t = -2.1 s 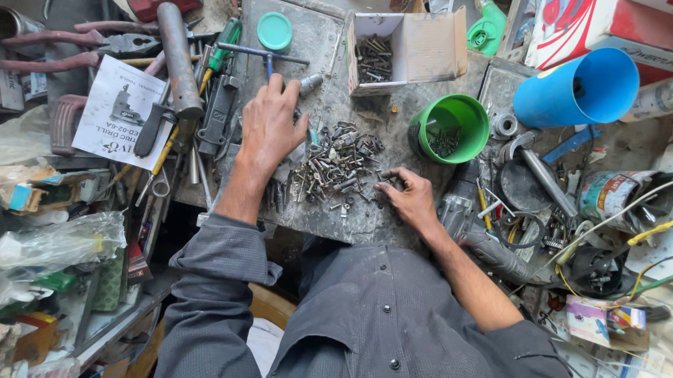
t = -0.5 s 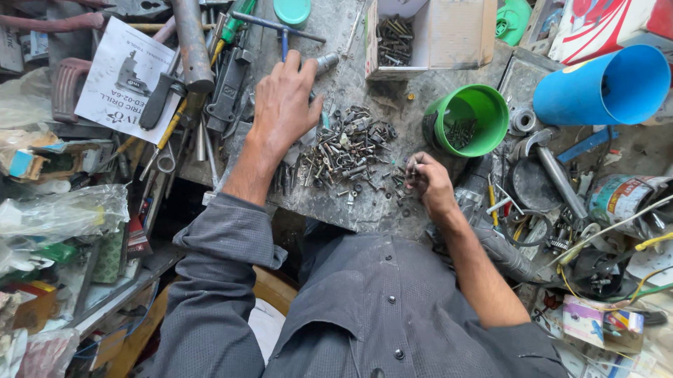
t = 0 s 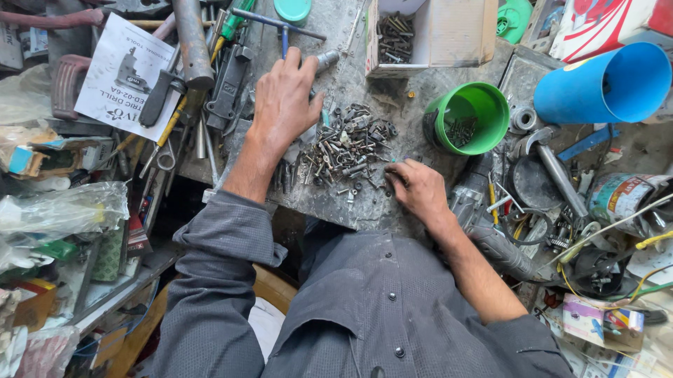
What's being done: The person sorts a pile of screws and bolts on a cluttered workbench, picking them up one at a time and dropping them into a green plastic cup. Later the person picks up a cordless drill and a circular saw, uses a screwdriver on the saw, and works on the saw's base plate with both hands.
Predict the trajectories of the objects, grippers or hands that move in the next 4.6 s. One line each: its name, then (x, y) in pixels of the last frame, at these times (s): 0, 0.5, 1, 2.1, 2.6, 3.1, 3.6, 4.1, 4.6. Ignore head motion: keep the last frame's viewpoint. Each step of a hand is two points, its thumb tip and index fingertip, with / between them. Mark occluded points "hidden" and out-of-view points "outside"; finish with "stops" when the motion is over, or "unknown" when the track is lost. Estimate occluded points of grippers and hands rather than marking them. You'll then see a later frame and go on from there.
bunch of small dark screws: (414, 174) (415, 177) (421, 176) (413, 182) (422, 184) (405, 186) (426, 181) (449, 175) hidden
left hand: (319, 95)/(309, 71) (319, 95)/(308, 70) (318, 94)/(307, 68) (318, 95)/(308, 69) (332, 110)/(328, 83) (348, 159)/(349, 121) (345, 153)/(344, 118) stops
right hand: (385, 175)/(386, 167) (400, 174)/(404, 170) (408, 169)/(408, 168) (396, 177)/(398, 172) (420, 170)/(410, 170) (388, 184)/(396, 178) (383, 191)/(384, 179) (456, 166)/(445, 164) (485, 133)/(484, 105)

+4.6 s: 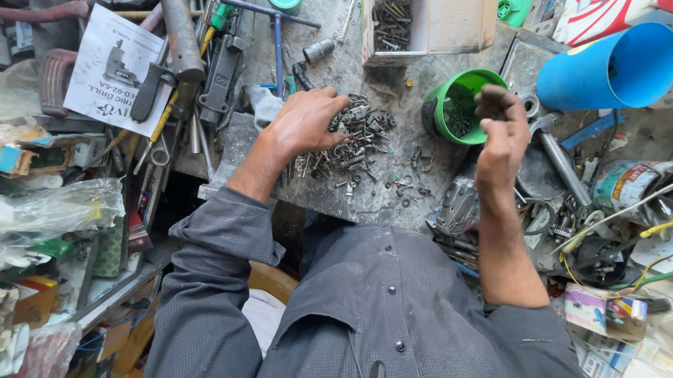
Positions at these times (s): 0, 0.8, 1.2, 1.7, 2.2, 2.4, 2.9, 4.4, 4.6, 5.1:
right hand: (486, 121)/(485, 93) (384, 171)/(375, 166) (370, 175)/(373, 167) (374, 165)/(374, 157) (375, 168)/(375, 158) (375, 169)/(379, 160) (384, 153)/(387, 146) (384, 152)/(383, 146) (381, 158)/(379, 157) (371, 159)/(374, 148)

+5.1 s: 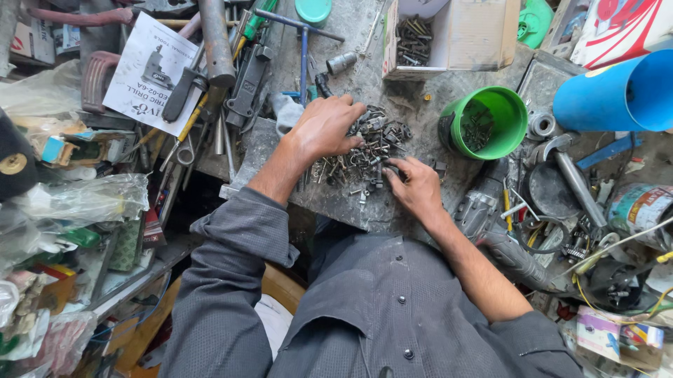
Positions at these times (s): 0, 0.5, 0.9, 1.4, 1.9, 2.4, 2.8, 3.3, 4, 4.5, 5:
long thin metal pin: hidden hidden hidden hidden hidden hidden hidden hidden (412, 145) (634, 109) hidden
right hand: (384, 170)/(388, 159) (379, 174)/(379, 165) (450, 159)/(445, 160) (490, 135)/(486, 117) (396, 161)/(395, 151) (396, 160)/(392, 150) (411, 146)/(405, 139) (445, 61)/(458, 36) (421, 151)/(427, 147) (663, 123)/(668, 122) (448, 142)/(457, 133)

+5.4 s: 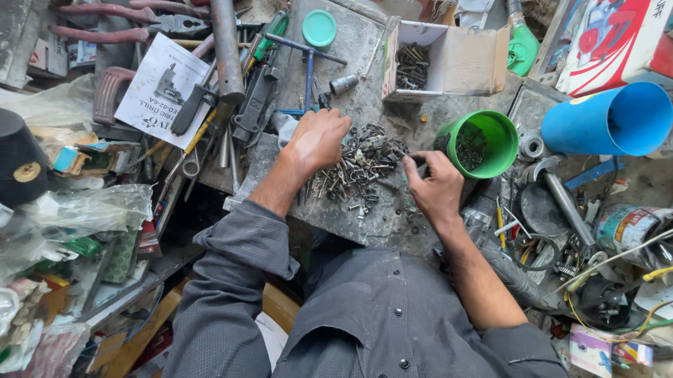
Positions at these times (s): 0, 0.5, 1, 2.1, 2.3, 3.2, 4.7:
right hand: (406, 160)/(413, 157) (406, 149)/(403, 153) (384, 173)/(388, 165) unknown

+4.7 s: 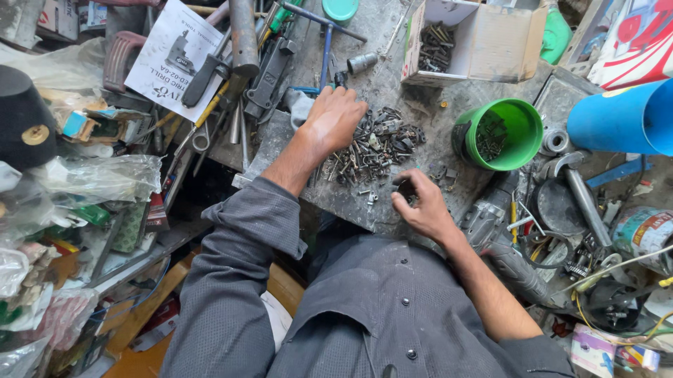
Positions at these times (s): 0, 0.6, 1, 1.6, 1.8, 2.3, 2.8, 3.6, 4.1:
right hand: (394, 196)/(395, 181) (384, 203)/(386, 192) (503, 157)/(503, 157) outside outside (594, 149)/(608, 154) (618, 145)/(620, 147) (420, 152)/(425, 138) (396, 169)/(395, 157)

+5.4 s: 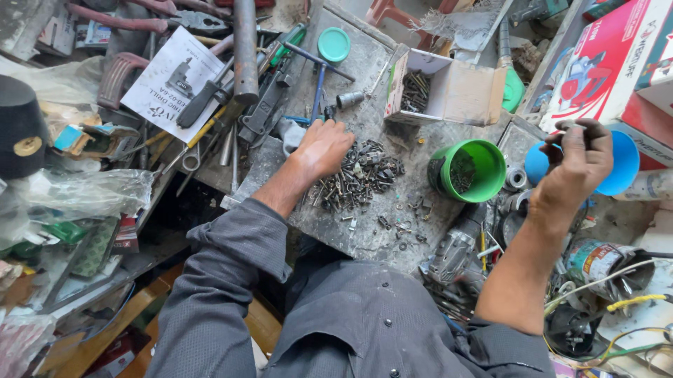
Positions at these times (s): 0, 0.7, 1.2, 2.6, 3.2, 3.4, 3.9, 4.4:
small grey metal part: (553, 136) (524, 169) (508, 155) (601, 173) (625, 172) (621, 187) (376, 206) hidden
right hand: (571, 126)/(572, 121) (545, 165)/(538, 158) (517, 156)/(513, 152) (610, 180)/(607, 170) (632, 176)/(629, 165) (615, 180)/(631, 167) (377, 211)/(375, 199) (375, 227)/(377, 216)

